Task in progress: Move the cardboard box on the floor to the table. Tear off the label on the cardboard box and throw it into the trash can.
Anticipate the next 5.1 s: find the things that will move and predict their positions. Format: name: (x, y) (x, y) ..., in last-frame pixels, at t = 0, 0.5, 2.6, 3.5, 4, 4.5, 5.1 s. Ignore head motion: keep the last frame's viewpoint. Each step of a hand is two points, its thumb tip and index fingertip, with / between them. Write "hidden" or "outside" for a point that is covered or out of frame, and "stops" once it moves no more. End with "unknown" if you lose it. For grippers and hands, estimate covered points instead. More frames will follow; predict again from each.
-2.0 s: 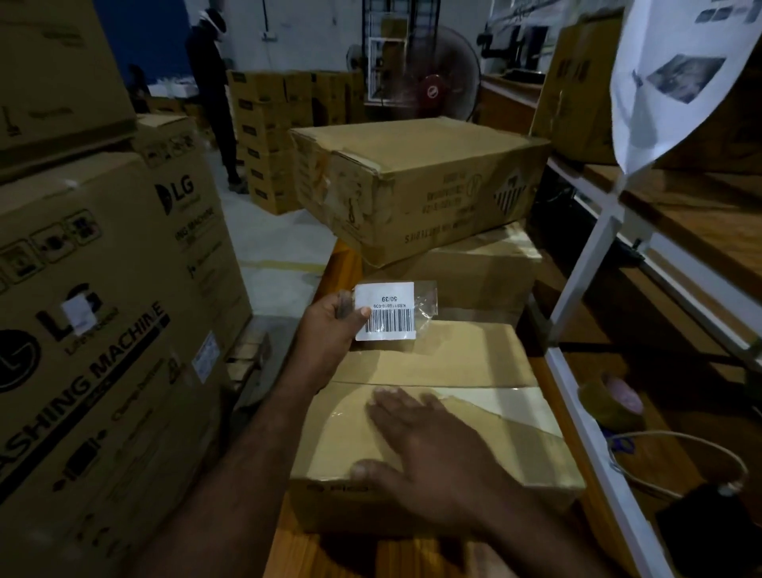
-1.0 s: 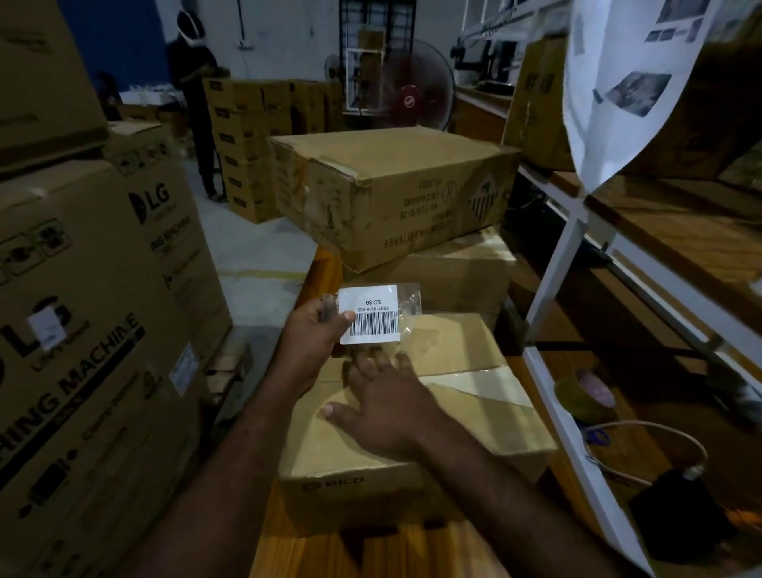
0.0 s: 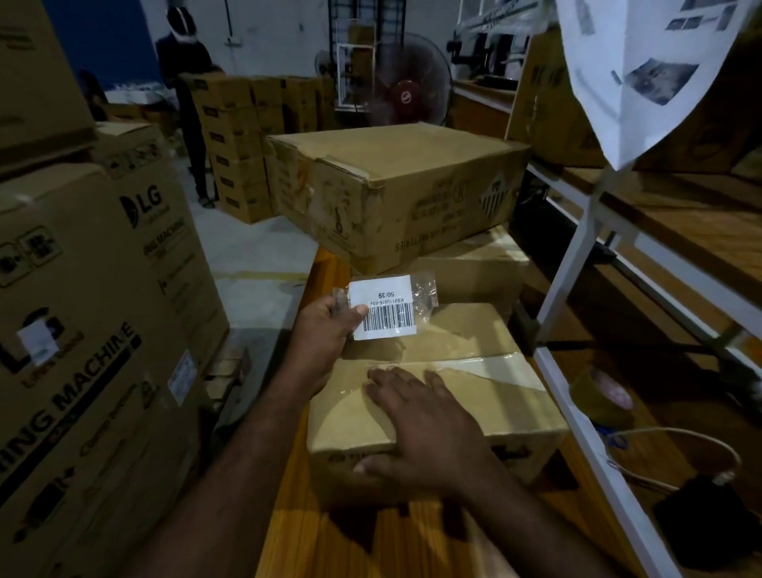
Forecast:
small PICO cardboard box: (431, 399) (429, 360) hidden hidden hidden hidden hidden
white barcode label with clear tape: (382, 307) (376, 300) outside outside outside outside hidden
left hand: (364, 307)/(367, 304) (356, 299)/(356, 298) outside outside outside outside unknown
right hand: (356, 463)/(362, 379) (357, 390)/(375, 344) outside outside outside outside unknown

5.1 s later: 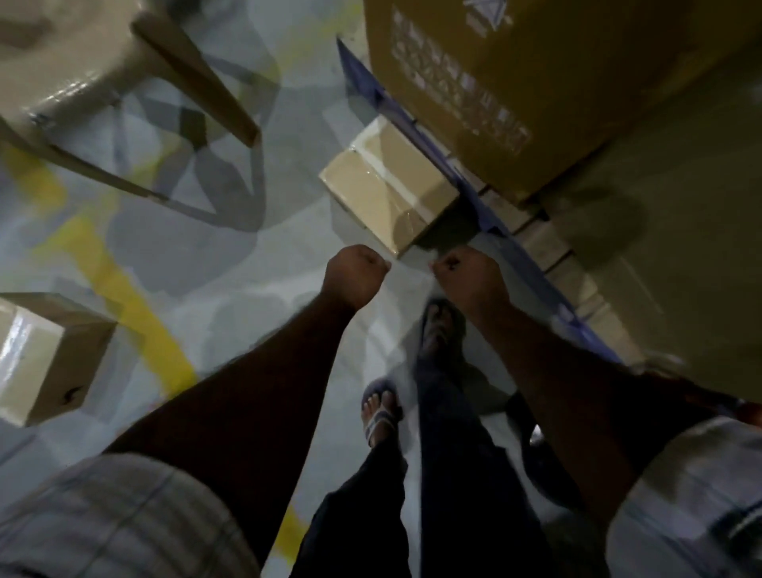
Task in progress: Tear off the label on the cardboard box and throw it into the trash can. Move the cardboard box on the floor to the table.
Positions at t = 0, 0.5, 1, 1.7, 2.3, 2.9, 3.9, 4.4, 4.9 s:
small taped PICO cardboard box: (388, 185) (386, 185) (374, 171) (223, 135) outside outside hidden hidden hidden
left hand: (389, 262)/(381, 274) (408, 232)/(370, 217) (386, 201)/(351, 193) outside/(18, 110) outside unknown
right hand: (436, 261)/(443, 269) (420, 212)/(440, 175) (398, 195)/(414, 159) outside outside unknown

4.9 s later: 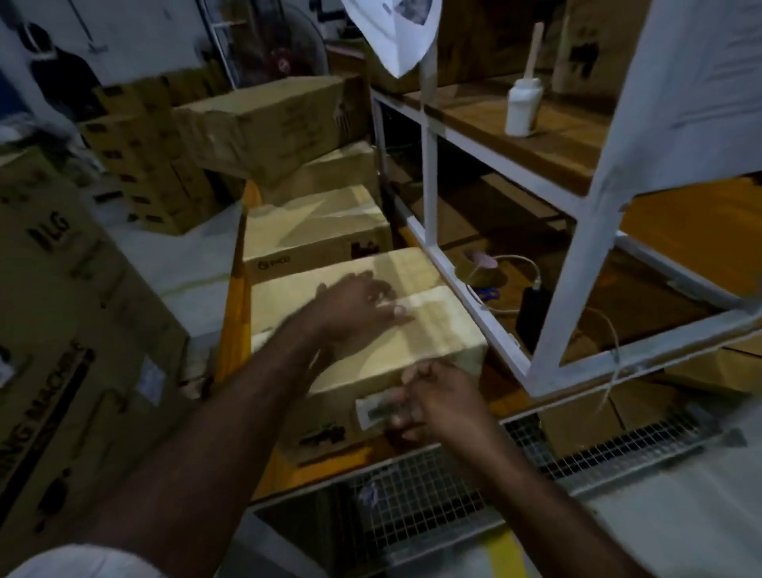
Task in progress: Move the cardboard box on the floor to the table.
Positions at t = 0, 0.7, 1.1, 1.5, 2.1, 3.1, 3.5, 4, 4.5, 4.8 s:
small taped PICO cardboard box: (363, 346) (351, 286) (360, 283) (360, 283) (360, 283) (363, 289) (362, 290) (359, 281) (361, 290) (360, 283)
white barcode label: (381, 409) (381, 409) (376, 366) (378, 364) (389, 361) (386, 380) (383, 384) (378, 350) (319, 274) (299, 250)
left hand: (408, 310)/(391, 293) (371, 314)/(374, 289) (356, 324)/(366, 304) (360, 348)/(358, 323) (363, 349)/(361, 350) (362, 368)/(363, 354) (356, 367)/(361, 347) (345, 329)/(341, 324) (302, 283)/(297, 280) (286, 256)/(281, 250)
right hand: (406, 376)/(401, 380) (402, 303)/(397, 301) (383, 345)/(378, 329) (389, 335)/(389, 331) (403, 334)/(405, 318) (402, 373)/(391, 354) (401, 366)/(395, 358) (407, 324)/(400, 311) (398, 329)/(409, 278) (397, 286)/(420, 237)

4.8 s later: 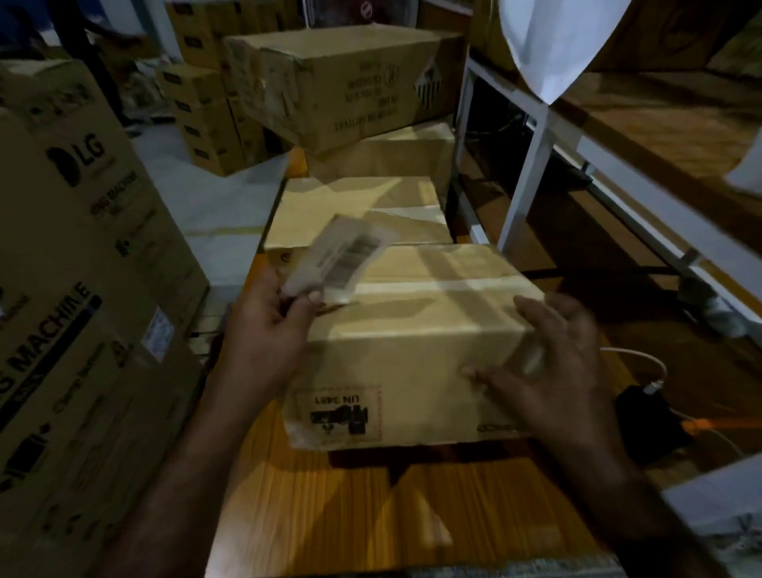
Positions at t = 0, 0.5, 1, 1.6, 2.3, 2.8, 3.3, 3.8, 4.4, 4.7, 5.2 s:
small taped PICO cardboard box: (414, 346) (415, 321) (413, 319) (412, 321) (407, 328) (407, 330) (408, 331) (411, 334) (394, 323) (376, 228) (331, 79)
white barcode label: (339, 259) (357, 150) (366, 159) (351, 156) (358, 162) (355, 160) (356, 160) (358, 159) (283, 191) (155, 12) outside
left hand: (320, 285)/(315, 276) (333, 184)/(318, 183) (343, 187)/(324, 183) (339, 183)/(327, 181) (338, 190)/(323, 187) (340, 189)/(326, 188) (339, 186)/(327, 181) (338, 188)/(329, 187) (274, 224)/(265, 222) (154, 89)/(144, 87) outside
right hand: (468, 369)/(514, 297) (444, 268)/(479, 221) (320, 301)/(361, 234) (333, 275)/(356, 236) (318, 316)/(321, 258) (352, 292)/(373, 249) (325, 306)/(347, 251) (348, 294)/(378, 226) (440, 272)/(492, 234) (450, 187)/(504, 138) (419, 105)/(466, 48)

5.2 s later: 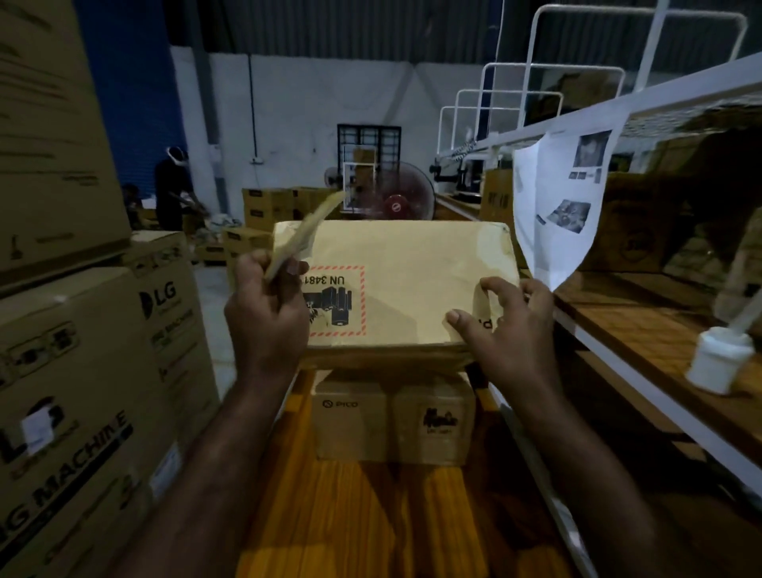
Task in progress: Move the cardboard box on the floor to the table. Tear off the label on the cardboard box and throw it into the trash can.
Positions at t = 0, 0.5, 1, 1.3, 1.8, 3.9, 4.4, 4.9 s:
small taped PICO cardboard box: (399, 296) (397, 333) (394, 350) (394, 350) (394, 350) hidden hidden hidden
white barcode label: (305, 234) (333, 313) (366, 362) (331, 405) outside outside stops
left hand: (292, 257)/(280, 256) (323, 330)/(318, 327) (344, 375)/(344, 368) (313, 439)/(315, 430) outside outside unknown
right hand: (455, 311)/(484, 278) (451, 367)/(471, 344) (406, 365)/(412, 354) (357, 394)/(360, 375) outside outside outside unknown

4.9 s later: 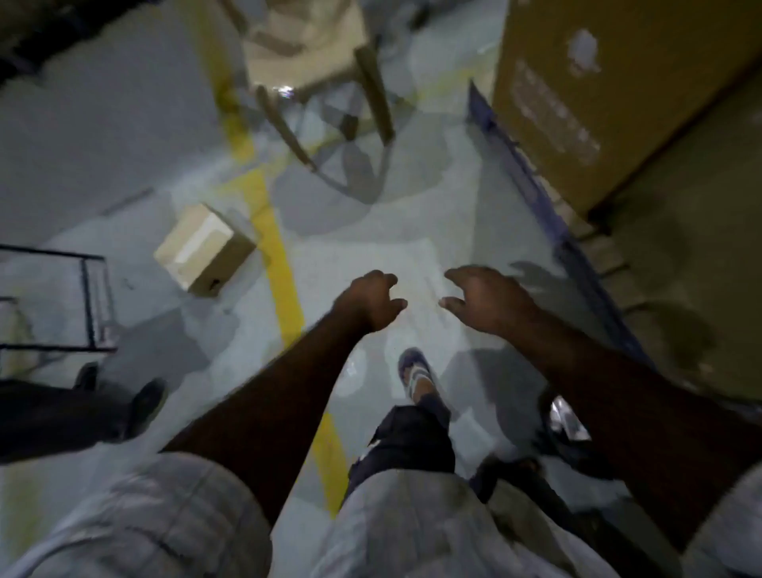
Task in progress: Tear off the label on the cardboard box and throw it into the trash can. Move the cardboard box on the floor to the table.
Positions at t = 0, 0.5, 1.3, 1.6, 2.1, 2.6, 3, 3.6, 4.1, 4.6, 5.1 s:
small taped PICO cardboard box: (204, 249) (204, 249) (204, 249) (204, 249) (207, 251) (195, 235) (145, 218) (101, 342) outside hidden hidden
left hand: (403, 302)/(388, 281) (190, 240)/(177, 236) (109, 203)/(106, 214) (140, 232)/(138, 241) (205, 270)/(183, 270) (144, 227)/(148, 250) (67, 205)/(72, 238) outside/(23, 395) unknown
right hand: (441, 300)/(448, 272) (218, 199)/(227, 174) (144, 157)/(160, 148) (171, 193)/(185, 188) (225, 242)/(219, 226) (155, 202)/(178, 198) (75, 169)/(99, 167) outside outside unknown

